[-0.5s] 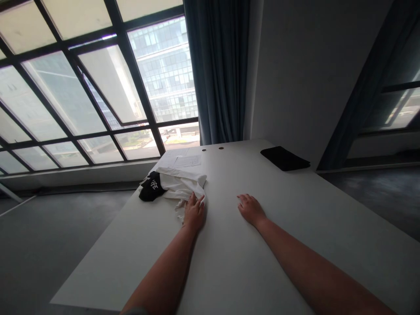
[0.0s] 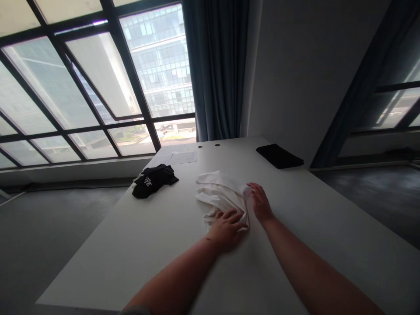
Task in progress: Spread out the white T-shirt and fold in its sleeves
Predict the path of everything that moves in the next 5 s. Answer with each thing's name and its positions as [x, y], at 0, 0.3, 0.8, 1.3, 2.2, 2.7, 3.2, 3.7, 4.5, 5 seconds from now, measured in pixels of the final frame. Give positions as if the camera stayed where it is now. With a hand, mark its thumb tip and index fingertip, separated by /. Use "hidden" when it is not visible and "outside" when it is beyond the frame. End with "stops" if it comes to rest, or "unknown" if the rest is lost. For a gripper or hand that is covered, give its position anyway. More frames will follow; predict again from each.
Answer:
white T-shirt: [222, 197] [227, 197] [226, 197] [219, 195] [214, 191] [215, 191] [220, 190] [219, 189] [223, 189] [226, 192]
left hand: [246, 233]/[250, 228] [223, 216]/[225, 205] [213, 212]/[212, 213] [169, 196]/[171, 196] [209, 213]/[207, 201] [191, 205]/[185, 195] [181, 199]/[170, 195] [188, 197]/[178, 187] [169, 198]/[167, 195] unknown
right hand: [253, 192]/[247, 185] [249, 197]/[247, 192] [249, 198]/[248, 193] [268, 192]/[268, 192] [238, 210]/[234, 207] [240, 203]/[247, 207] [260, 194]/[264, 198] [249, 204]/[241, 197] [266, 193]/[269, 195] [274, 196]/[274, 200]

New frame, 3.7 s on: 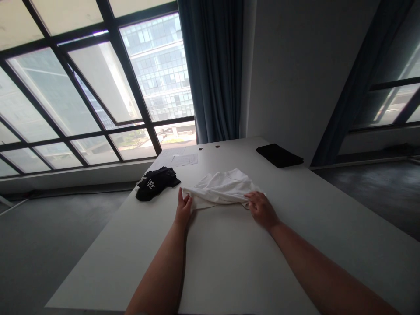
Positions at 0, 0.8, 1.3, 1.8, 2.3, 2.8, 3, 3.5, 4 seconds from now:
white T-shirt: [220, 189] [225, 189] [227, 192] [231, 200] [241, 200] [243, 204] [240, 210] [236, 209] [237, 212]
left hand: [190, 198]/[180, 188] [172, 199]/[170, 196] unknown
right hand: [250, 202]/[243, 196] [267, 192]/[270, 194] [275, 194]/[276, 198] [277, 198]/[276, 197] [300, 196]/[298, 193] [306, 196]/[304, 193] [297, 195]/[295, 192] [236, 224]/[232, 214] [232, 221]/[232, 225]

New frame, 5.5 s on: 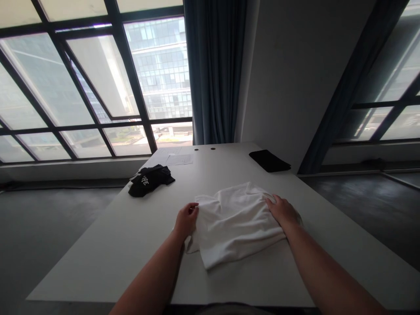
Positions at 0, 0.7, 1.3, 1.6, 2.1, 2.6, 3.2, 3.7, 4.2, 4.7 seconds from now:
white T-shirt: [235, 222] [219, 223] [225, 223] [224, 223] [230, 221] [234, 224] [237, 219] [236, 223] [249, 220] [254, 217]
left hand: [198, 208]/[198, 205] [167, 200]/[164, 196] [179, 205]/[177, 199] [180, 206]/[178, 199] [180, 206]/[176, 197] [177, 248]/[179, 225] [163, 229]/[162, 231] [159, 223]/[155, 223] [163, 227]/[160, 218] [161, 204]/[158, 199]
right hand: [268, 198]/[274, 196] [285, 201]/[283, 202] [274, 204]/[269, 200] [265, 204]/[262, 200] [285, 197]/[284, 191] [288, 201]/[283, 195] [250, 208]/[251, 211] [269, 204]/[267, 206] [287, 207]/[288, 199] [298, 207]/[299, 203]

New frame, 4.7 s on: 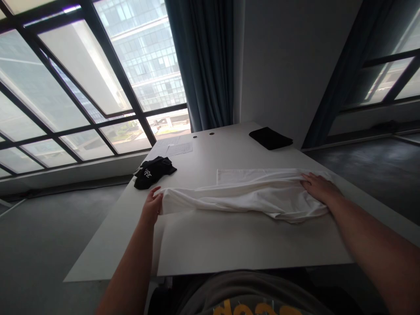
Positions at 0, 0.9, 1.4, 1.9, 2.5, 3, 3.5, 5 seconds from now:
white T-shirt: [256, 194] [242, 192] [229, 185] [230, 186] stops
left hand: [165, 192]/[162, 188] [217, 198]/[211, 187] [210, 203]/[213, 198] [202, 190]/[202, 192] [194, 192]/[189, 198] [207, 206]/[203, 196] [191, 191]/[198, 195] [190, 191]/[192, 199]
right hand: [301, 180]/[301, 176] [256, 197]/[250, 188] [225, 188]/[226, 190] [232, 194]/[235, 193] [248, 186]/[255, 189] [256, 184]/[255, 185] stops

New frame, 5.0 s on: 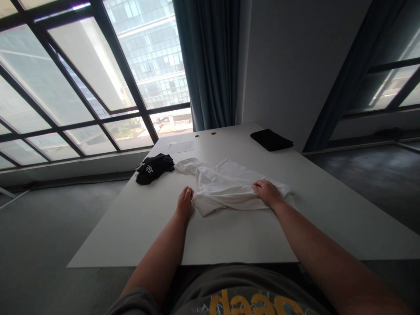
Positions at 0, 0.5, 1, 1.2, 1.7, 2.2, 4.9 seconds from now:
white T-shirt: [230, 187] [230, 187] [229, 187] [229, 187] [229, 187] [232, 186] [249, 190]
left hand: [190, 188]/[192, 195] [190, 188]/[191, 196] [189, 188]/[191, 195] [191, 189]/[195, 194] [196, 189]/[202, 192] [210, 210]/[208, 190] [189, 196]/[190, 194]
right hand: [254, 185]/[253, 187] [254, 186]/[253, 187] [254, 185]/[254, 187] [254, 185]/[253, 187] [254, 185]/[253, 187] [249, 190]/[248, 183] [281, 183]/[282, 179]

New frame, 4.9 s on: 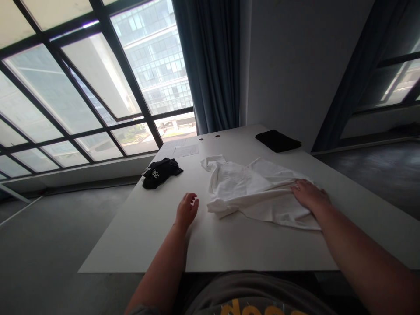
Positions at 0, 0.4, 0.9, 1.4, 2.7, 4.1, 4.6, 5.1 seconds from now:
white T-shirt: [257, 192] [259, 192] [256, 194] [252, 197] [250, 199] [249, 198] [246, 198] [245, 200]
left hand: [196, 200]/[197, 198] [214, 212]/[219, 206] [204, 209]/[206, 207] [204, 207]/[204, 213] [200, 208]/[202, 204] [203, 203]/[205, 197] [190, 187]/[191, 186] [185, 187]/[186, 189]
right hand: [291, 185]/[292, 181] [285, 187]/[282, 180] [277, 192]/[273, 185] [280, 189]/[277, 184] [285, 190]/[281, 184] stops

